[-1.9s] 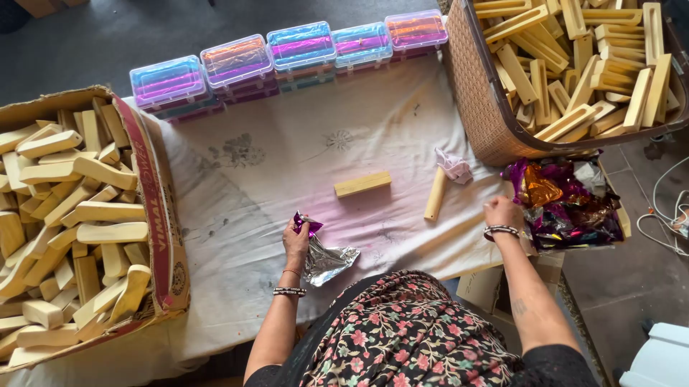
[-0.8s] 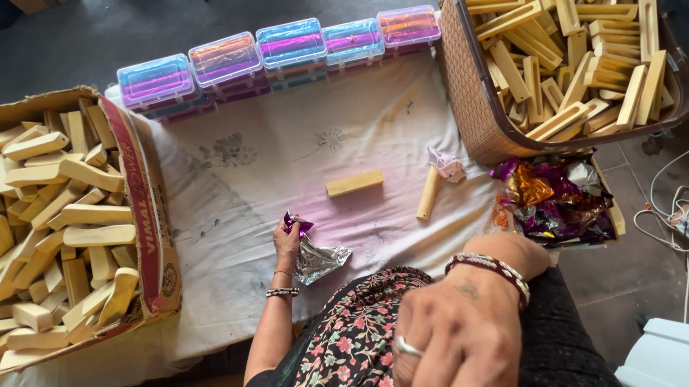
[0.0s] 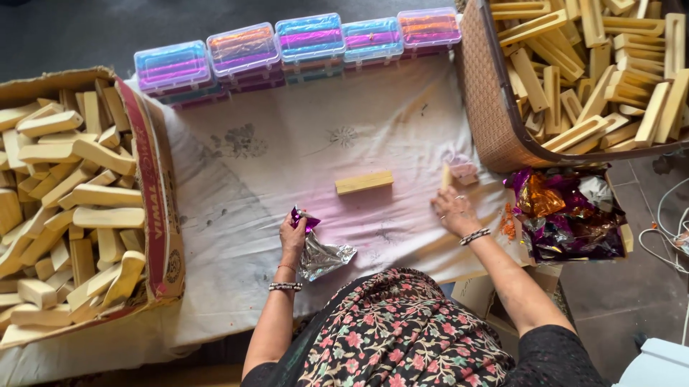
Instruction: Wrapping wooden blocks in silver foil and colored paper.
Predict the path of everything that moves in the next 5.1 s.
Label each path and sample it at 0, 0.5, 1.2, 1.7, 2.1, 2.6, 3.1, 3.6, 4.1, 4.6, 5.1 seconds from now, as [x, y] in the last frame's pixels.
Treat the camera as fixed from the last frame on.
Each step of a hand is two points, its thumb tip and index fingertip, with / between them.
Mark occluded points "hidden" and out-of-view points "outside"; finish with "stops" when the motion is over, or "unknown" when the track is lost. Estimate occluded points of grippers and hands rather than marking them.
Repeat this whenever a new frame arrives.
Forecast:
purple and silver foil sheet: [321, 252] [320, 250] [323, 191] [352, 177] [362, 191] [363, 183] [371, 192] [357, 201] [338, 199] [352, 191] [363, 188]
thick wooden block: [364, 183] [361, 185] [428, 178] stops
left hand: [305, 216]/[304, 209] [306, 217]/[304, 209] [318, 168]/[312, 172] [351, 210]/[360, 197] [340, 216]/[349, 194] [347, 207]/[337, 194] [338, 204]/[352, 200] [337, 200]/[340, 199] [342, 205]/[346, 205] [328, 204]/[320, 197] [358, 213]/[363, 199]
right hand: [439, 213]/[433, 200] [368, 189]/[365, 168] [425, 187]/[437, 164] [372, 198]/[368, 179] [378, 201]/[381, 188] [392, 190]/[411, 176] [380, 194]/[382, 189] [377, 197]/[374, 187] [352, 202]/[350, 191] [373, 194]/[371, 188] [378, 192]/[388, 182]

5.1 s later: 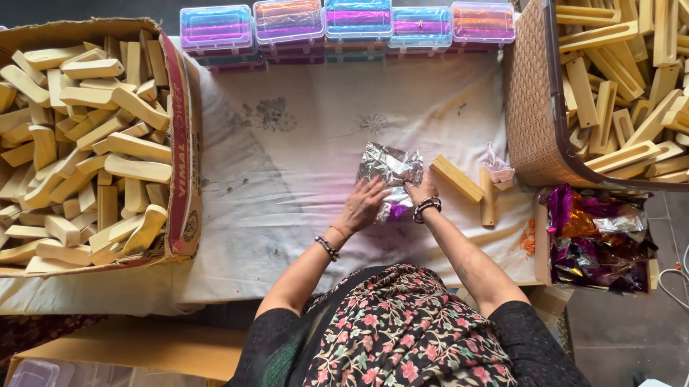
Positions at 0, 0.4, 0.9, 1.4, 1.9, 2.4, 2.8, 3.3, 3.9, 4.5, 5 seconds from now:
thick wooden block: [456, 178] [456, 178] [456, 178] [456, 178] [456, 178] [456, 178] [456, 178] [455, 168] [449, 162] [379, 176] [381, 199]
left hand: [382, 202]/[390, 189] [385, 204]/[383, 177] [398, 202]/[405, 186] [400, 164]/[405, 143] [404, 210]/[410, 183] [380, 184]/[378, 161] [387, 212]/[388, 188] [386, 213]/[387, 188] [384, 213]/[393, 191] [380, 211]/[375, 191] [356, 205]/[353, 180]
right hand: [405, 184]/[416, 175] [393, 197]/[379, 186] [397, 216]/[398, 193] [390, 211]/[391, 188] [393, 214]/[396, 188] [391, 212]/[392, 188] [409, 192]/[420, 171] [453, 176]/[463, 161] [439, 170]/[456, 159] [388, 189]/[388, 172] [394, 200]/[383, 190]

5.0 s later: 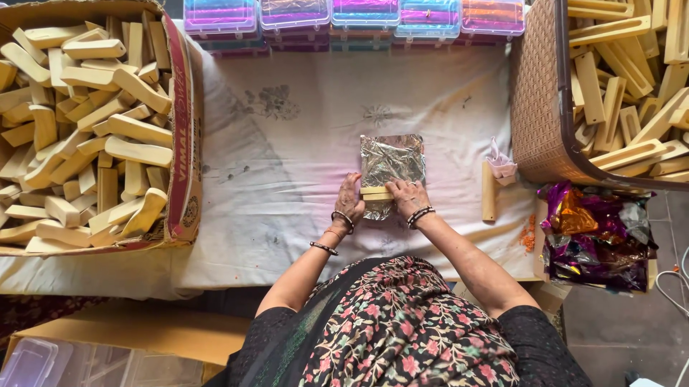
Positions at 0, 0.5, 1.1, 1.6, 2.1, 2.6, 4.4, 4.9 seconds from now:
thick wooden block: [385, 193] [399, 181] [393, 192] [400, 192] [396, 186] hidden hidden hidden
left hand: [359, 199]/[357, 173] [383, 207]/[365, 166] [381, 197]/[384, 178] [388, 211]/[387, 181] [373, 191]/[373, 184] [373, 176]/[369, 173] [366, 188]/[372, 175] [365, 187]/[373, 175]
right hand: [398, 195]/[388, 183] [409, 192]/[405, 174] [398, 197]/[395, 177] [411, 196]/[420, 178] [417, 196]/[418, 184] [413, 180]/[418, 176] unknown

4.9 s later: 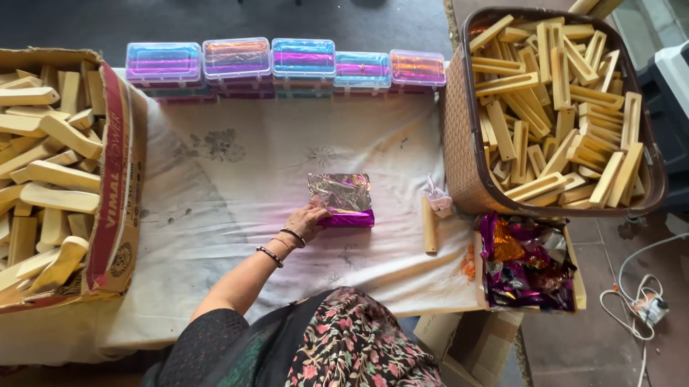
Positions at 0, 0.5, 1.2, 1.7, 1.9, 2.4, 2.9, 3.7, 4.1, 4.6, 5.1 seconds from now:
purple and silver foil sheet: [341, 201] [341, 202] [344, 205] [345, 206] [345, 207] [344, 204] [347, 210] stops

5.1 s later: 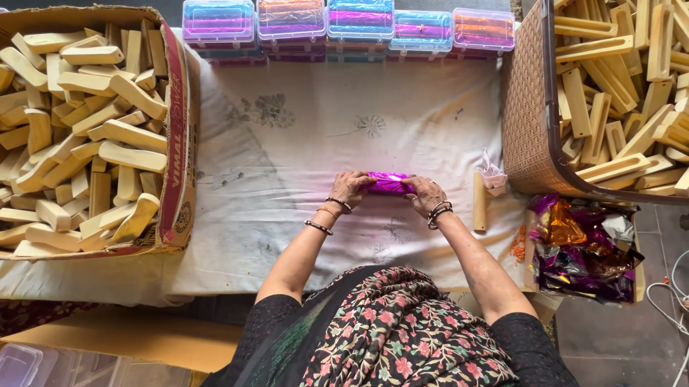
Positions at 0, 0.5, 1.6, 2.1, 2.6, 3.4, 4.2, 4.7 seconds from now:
purple and silver foil sheet: [388, 183] [388, 185] [387, 187] [388, 185] [395, 177] [376, 181] [414, 183] [485, 124]
left hand: [366, 190]/[375, 180] [371, 181]/[375, 175] [369, 186]/[373, 177] [369, 183]/[370, 176] [358, 174]/[352, 159] [378, 183]/[374, 177] [347, 187]/[350, 187] [352, 192]/[355, 191]
right hand: [407, 196]/[403, 180] [407, 186]/[403, 179] [407, 188]/[401, 180] [403, 196]/[405, 176] [407, 194]/[402, 191] [383, 211]/[392, 181] [430, 204]/[432, 181] [485, 147]/[501, 130]

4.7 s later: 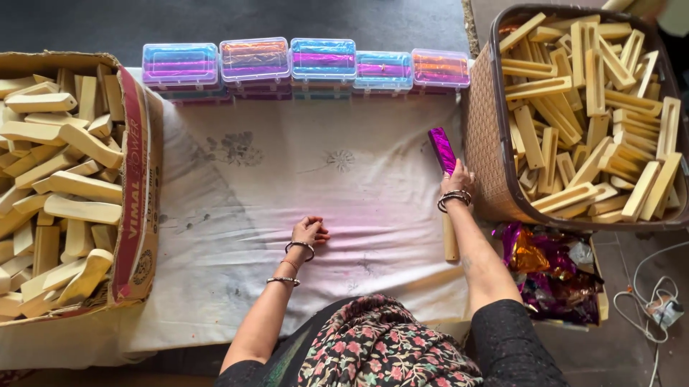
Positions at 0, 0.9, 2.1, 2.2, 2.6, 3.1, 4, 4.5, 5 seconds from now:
pair of slotted wooden blocks: [539, 147] [539, 147] [539, 147] [539, 147] [542, 143] [548, 138] [537, 147] [511, 126] [378, 222]
right hand: [444, 172]/[457, 157] [443, 172]/[458, 167] [546, 169]/[551, 164] [540, 162]/[549, 156] [530, 160]/[549, 152] [552, 147]/[561, 152] [525, 156]/[561, 149] [518, 138]/[549, 123] [386, 229]/[386, 207]

